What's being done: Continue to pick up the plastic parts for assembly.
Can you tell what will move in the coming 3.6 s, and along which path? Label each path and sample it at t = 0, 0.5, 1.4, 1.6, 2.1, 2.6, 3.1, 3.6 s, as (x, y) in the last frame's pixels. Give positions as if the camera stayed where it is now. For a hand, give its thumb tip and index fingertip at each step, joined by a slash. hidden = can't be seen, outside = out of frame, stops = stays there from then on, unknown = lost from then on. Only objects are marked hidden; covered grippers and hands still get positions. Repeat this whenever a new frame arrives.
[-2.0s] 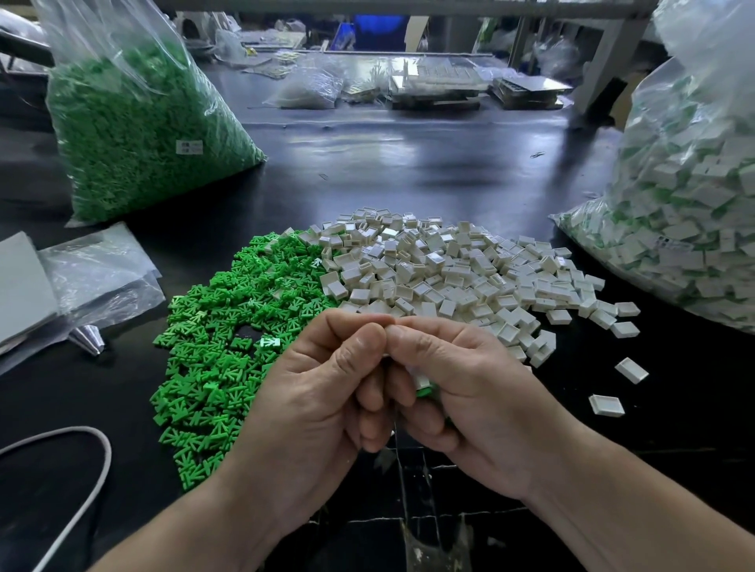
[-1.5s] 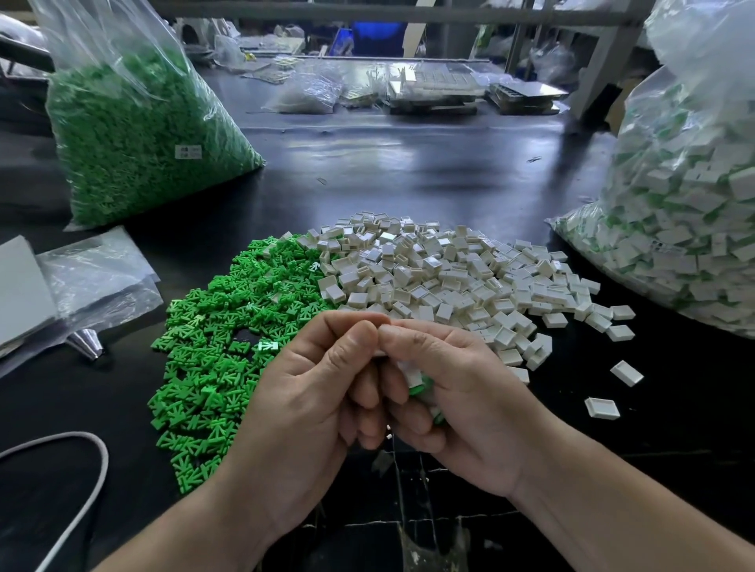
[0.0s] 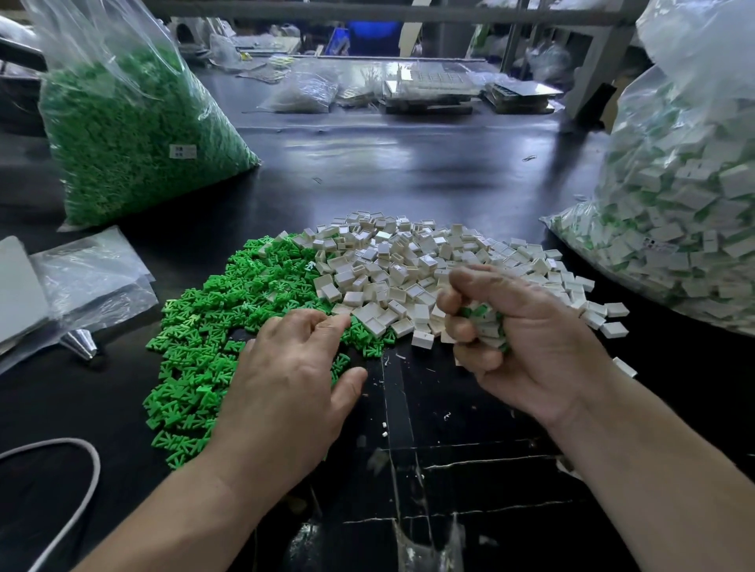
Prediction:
handful of assembled green-and-white parts: (486, 326) (472, 341) (446, 370) (446, 376) (432, 386) (431, 388) (431, 391) (426, 383)
green plastic clip: hidden hidden hidden (345, 323) (364, 333) (366, 340) (366, 350) (366, 349)
white plastic housing: (422, 340) (421, 352) (402, 331) (394, 339) (377, 340) (378, 339) (379, 351) (376, 349)
left hand: (363, 370)/(347, 312) (353, 378)/(347, 352) (337, 325)/(350, 307) (346, 333)/(359, 316) (350, 330)/(363, 332) (365, 329)/(367, 342) (361, 330)/(399, 335) (364, 333)/(393, 336)
right hand: (448, 281)/(453, 280) (410, 335)/(416, 336) (402, 346)/(398, 337) (395, 350)/(390, 341) (378, 341)/(380, 358) (380, 337)/(382, 354) (382, 353)/(371, 364) (378, 344)/(371, 361)

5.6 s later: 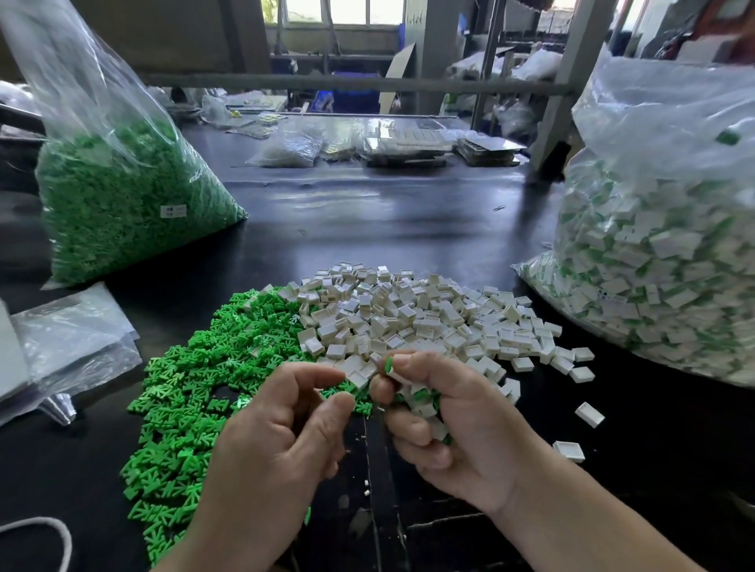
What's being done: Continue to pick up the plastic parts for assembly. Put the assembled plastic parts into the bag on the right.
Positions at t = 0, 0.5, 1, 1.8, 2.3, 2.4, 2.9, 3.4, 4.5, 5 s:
clear bag of assembled parts: (658, 242) (658, 242) (658, 242) (658, 242) (680, 239) (674, 241) (620, 250) stops
pile of green plastic clips: (212, 389) (212, 389) (212, 389) (212, 389) (212, 389) (212, 389) (212, 389) (246, 372) (223, 373) (214, 410)
pile of white plastic housings: (419, 323) (419, 323) (419, 323) (419, 323) (419, 323) (419, 323) (419, 323) (417, 328) (418, 335) (414, 344)
left hand: (347, 413)/(348, 382) (366, 431)/(366, 397) (374, 446)/(379, 414) (379, 449)/(386, 407) (383, 452)/(386, 436) (384, 452)/(385, 434) (355, 423)/(345, 377) (291, 379)/(235, 331) (312, 401)/(277, 332) (327, 409)/(325, 379)

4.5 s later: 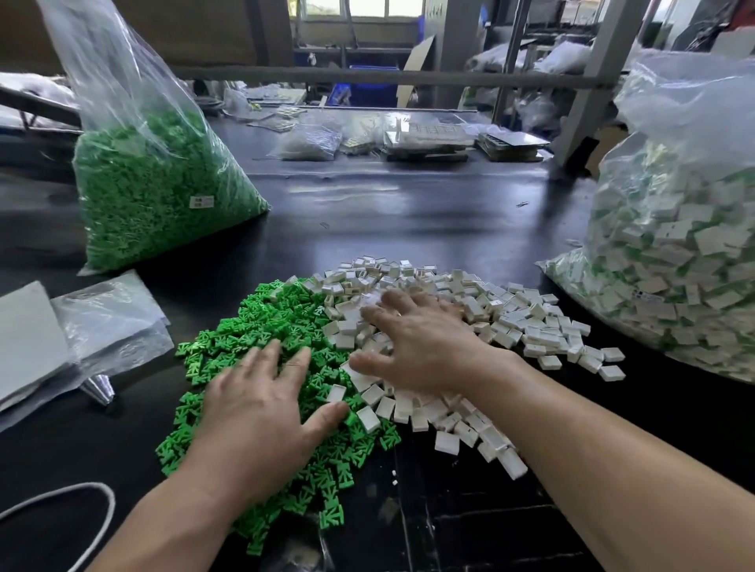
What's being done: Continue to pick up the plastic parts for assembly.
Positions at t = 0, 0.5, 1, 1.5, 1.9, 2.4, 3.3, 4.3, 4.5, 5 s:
green plastic clip: hidden hidden hidden (348, 380) (366, 373) (372, 374) (384, 376) (386, 381) (387, 380) (387, 395)
white plastic housing: hidden hidden hidden (408, 364) (379, 376) (386, 372) (394, 377) (392, 393) (396, 381) (394, 395)
pile of green plastic clips: (260, 360) (253, 396) (254, 385) stops
left hand: (341, 391)/(304, 322) (354, 400)/(351, 370) (332, 385)/(347, 358) (349, 393)/(352, 359) (370, 385)/(375, 356) (379, 383)/(384, 365) (378, 378)/(381, 364) (381, 389)/(384, 376) (387, 395)/(386, 381) (393, 378)/(421, 379)
right hand: (347, 358)/(355, 303) (376, 417)/(384, 361) (398, 364)/(401, 374) (418, 344)/(404, 342) (372, 381)/(370, 374) (389, 382)/(396, 382) (395, 377)/(371, 382) (382, 406)/(371, 379) (391, 393)/(377, 387) (399, 391)/(365, 404)

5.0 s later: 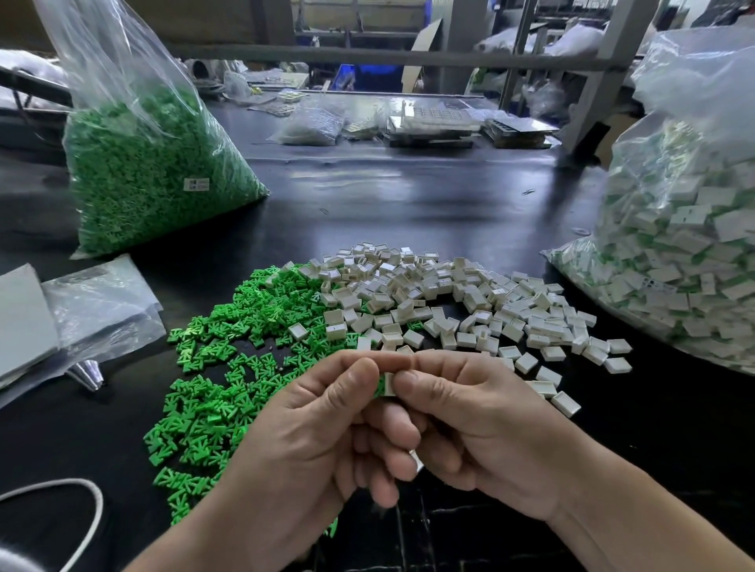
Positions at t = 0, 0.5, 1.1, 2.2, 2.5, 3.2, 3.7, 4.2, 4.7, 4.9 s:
white plastic housing: (389, 384) (384, 386) hidden (388, 375) (391, 383) hidden hidden hidden (436, 407) (436, 407)
left hand: (387, 367)/(418, 368) (384, 379)/(406, 369) (385, 381)/(401, 370) (382, 388)/(386, 371) (378, 389)/(376, 377) (384, 426)/(364, 378) (357, 407)/(356, 399) (378, 381)/(380, 369) (369, 373)/(370, 369) (369, 372)/(373, 372)
right hand: (394, 381)/(359, 394) (386, 382)/(355, 393) (380, 378)/(339, 381) (383, 372)/(378, 398) (380, 375)/(383, 409) (357, 419)/(365, 370) (383, 404)/(393, 410) (393, 387)/(371, 363) (400, 373)/(374, 370) (400, 384)/(388, 378)

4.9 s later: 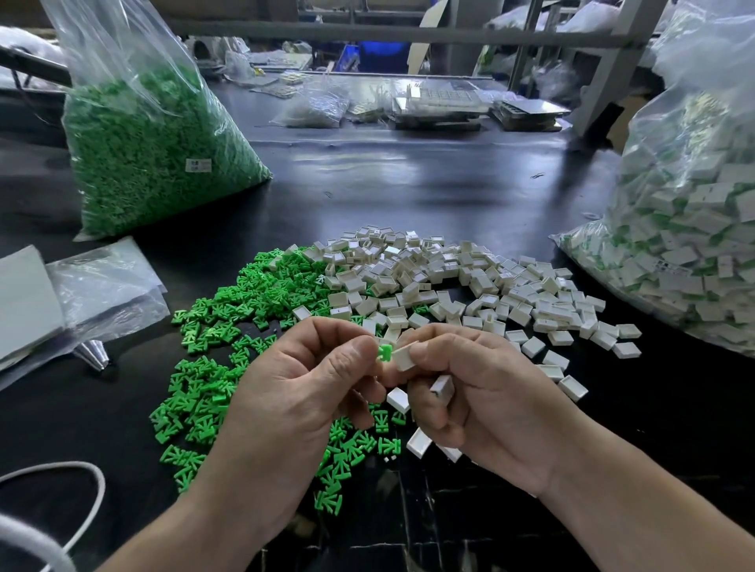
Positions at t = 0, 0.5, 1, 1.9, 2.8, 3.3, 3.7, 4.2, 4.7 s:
white plastic housing: (442, 388) hidden hidden hidden hidden (432, 399) (487, 379) hidden hidden
green plastic clip: (385, 351) (385, 355) (384, 351) (379, 374) (381, 359) (383, 350) hidden hidden hidden
white plastic housing: (405, 357) (397, 360) (392, 350) (386, 376) (388, 361) (390, 352) hidden hidden hidden
left hand: (375, 351)/(378, 352) (375, 358)/(377, 349) (375, 355)/(379, 354) (377, 356)/(408, 365) (380, 356)/(406, 358) (391, 366)/(406, 342) (348, 353)/(350, 340) (370, 389)/(356, 382) (357, 373)/(365, 359)
right hand: (406, 365)/(394, 359) (386, 367)/(362, 357) (394, 357)/(382, 357) (387, 380)/(385, 402) (383, 367)/(383, 392) (390, 347)/(396, 399) (451, 313)/(450, 321) (377, 381)/(378, 351) (386, 373)/(372, 353)

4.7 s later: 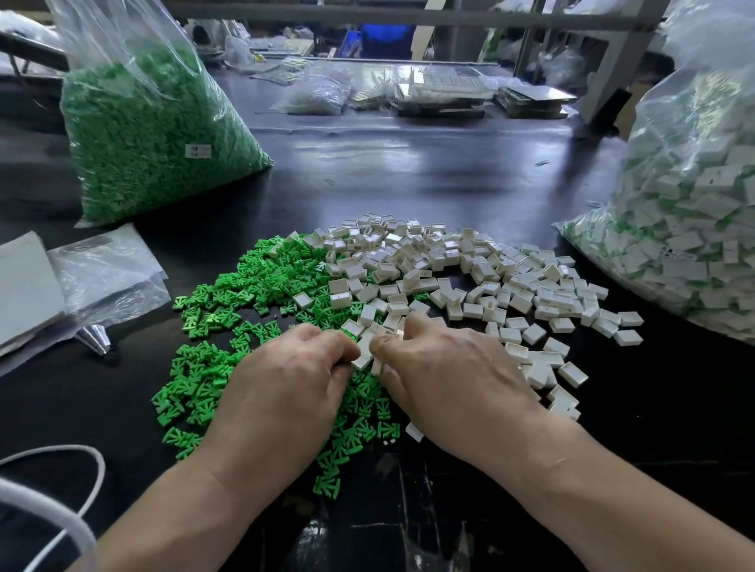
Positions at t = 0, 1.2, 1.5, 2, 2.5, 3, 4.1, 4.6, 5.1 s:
green plastic clip: hidden (358, 327) (351, 324) (361, 330) (372, 336) (376, 343) hidden hidden hidden
white plastic housing: hidden (392, 321) (398, 321) (398, 330) (384, 343) (388, 345) (381, 359) hidden hidden
left hand: (357, 357)/(365, 344) (354, 328)/(359, 326) (359, 342)/(371, 311) (371, 327)/(359, 328) (359, 334)/(367, 339) (369, 326)/(407, 322) (387, 341)/(403, 340) (379, 332)/(407, 329) (402, 374)/(396, 370)
right hand: (386, 359)/(372, 338) (399, 323)/(394, 328) (393, 343)/(386, 320) (403, 335)/(389, 341) (389, 340)/(389, 363) (394, 342)/(400, 374) (384, 350)/(369, 366) (386, 337)/(360, 362) (452, 301)/(447, 312)

